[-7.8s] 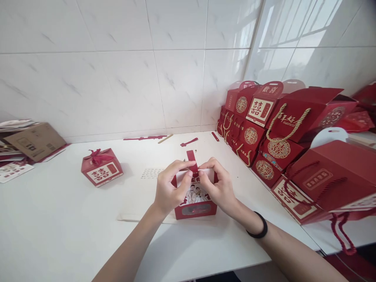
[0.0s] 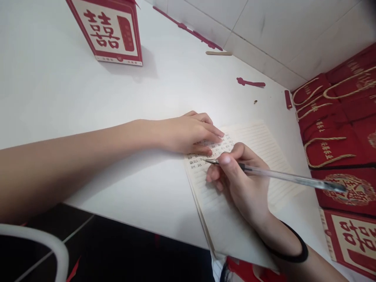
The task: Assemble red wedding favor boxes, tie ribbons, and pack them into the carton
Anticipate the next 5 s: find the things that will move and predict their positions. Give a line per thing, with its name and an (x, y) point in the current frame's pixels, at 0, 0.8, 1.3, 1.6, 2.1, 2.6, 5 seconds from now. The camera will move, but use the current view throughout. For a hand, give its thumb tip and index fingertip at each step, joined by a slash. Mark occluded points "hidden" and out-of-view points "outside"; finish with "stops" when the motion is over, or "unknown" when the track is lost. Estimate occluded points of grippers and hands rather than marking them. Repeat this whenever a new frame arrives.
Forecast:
clear pen with a black grip: (276, 175) (264, 167) (254, 168) (255, 166) (259, 171) (253, 152) hidden
left hand: (211, 154)/(219, 152) (209, 149)/(219, 148) (210, 149)/(217, 149) (202, 158)/(217, 150) (198, 159)/(214, 151) (196, 117)/(207, 115) unknown
right hand: (215, 154)/(228, 166) (208, 155)/(226, 172) (205, 158)/(220, 175) (206, 157)/(223, 175) (210, 158)/(229, 174) (225, 136)/(223, 154) unknown

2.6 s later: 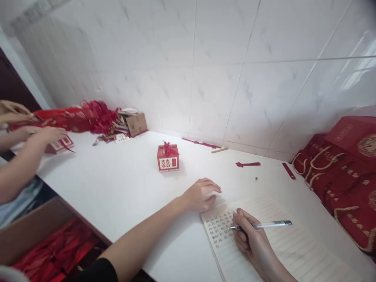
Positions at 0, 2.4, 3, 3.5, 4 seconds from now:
clear pen with a black grip: (260, 225) hidden hidden (269, 244) (265, 239)

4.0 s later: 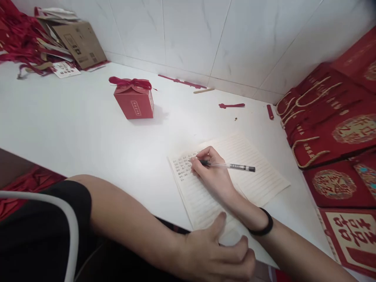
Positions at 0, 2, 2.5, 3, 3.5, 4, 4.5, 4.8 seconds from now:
red favor box with petal flaps and a ribbon bow: (135, 99) (135, 99) (135, 99) (135, 99) (130, 102) (176, 140) (173, 144) (159, 155)
clear pen with a black grip: (223, 165) (231, 170) (237, 158) (267, 146) (255, 144) (249, 148) (212, 162) (189, 155)
open lined notebook: (226, 180) (226, 180) (226, 180) (226, 180) (226, 180) (226, 180) (239, 198) (243, 212)
right hand: (191, 159)/(199, 163) (199, 168)/(206, 181) (207, 150)/(218, 165) (240, 130)/(241, 145) (231, 133)/(233, 145) (231, 133)/(221, 141) (188, 161)/(200, 139) (163, 170)/(181, 140)

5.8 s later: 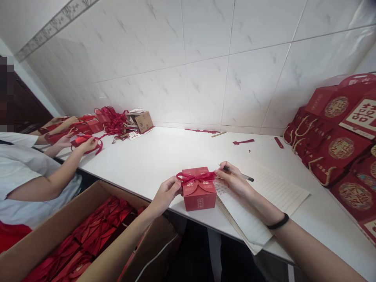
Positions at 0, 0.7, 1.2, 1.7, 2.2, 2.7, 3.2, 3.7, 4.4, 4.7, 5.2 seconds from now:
red favor box with petal flaps and a ribbon bow: (199, 189) (198, 191) (199, 192) (200, 191) (203, 192) (207, 193) (208, 192) (205, 194) (207, 188) stops
clear pen with a black grip: (238, 174) (237, 182) (234, 185) (255, 213) (231, 184) (237, 184) (239, 197) (234, 197) (267, 180) (281, 197) (266, 167)
open lined notebook: (257, 204) (257, 204) (257, 204) (257, 204) (257, 204) (257, 204) (257, 204) (257, 204) (257, 204) (270, 204) (254, 164)
left hand: (182, 181)/(179, 188) (196, 176)/(193, 174) (197, 172)/(196, 178) (203, 173)/(200, 178) (201, 180)/(202, 182) (206, 182)/(206, 184) (204, 180)/(205, 183) (201, 180)/(204, 182) (205, 175)/(205, 177) stops
right hand: (214, 170)/(222, 171) (214, 172)/(221, 174) (215, 174)/(220, 175) (227, 194)/(233, 198) (208, 176)/(214, 172) (217, 170)/(223, 172) (219, 182)/(223, 182) (220, 192)/(223, 198) (266, 172)/(261, 168) (293, 186)/(275, 177) (214, 174)/(217, 178)

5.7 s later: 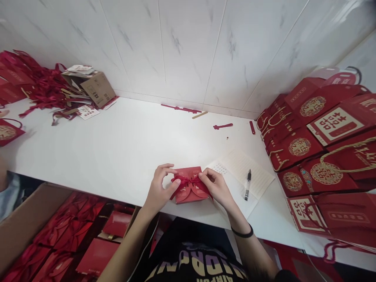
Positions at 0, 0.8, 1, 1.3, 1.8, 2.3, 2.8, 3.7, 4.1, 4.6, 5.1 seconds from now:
left hand: (178, 178)/(178, 174) (173, 182)/(174, 183) (178, 179)/(176, 185) (172, 179)/(169, 186) (187, 181)/(187, 181) (187, 181)/(188, 184) (187, 182)/(189, 179) (176, 177)/(174, 187) (178, 189)/(171, 198) (170, 182)/(170, 180) (192, 181)/(190, 184)
right hand: (199, 173)/(203, 182) (200, 174)/(203, 183) (200, 174)/(203, 183) (200, 175)/(203, 184) (202, 181)/(205, 190) (203, 190)/(211, 201) (219, 183)/(218, 187) (200, 174)/(207, 186) (210, 186)/(216, 200) (205, 204)/(209, 217) (201, 208)/(204, 224)

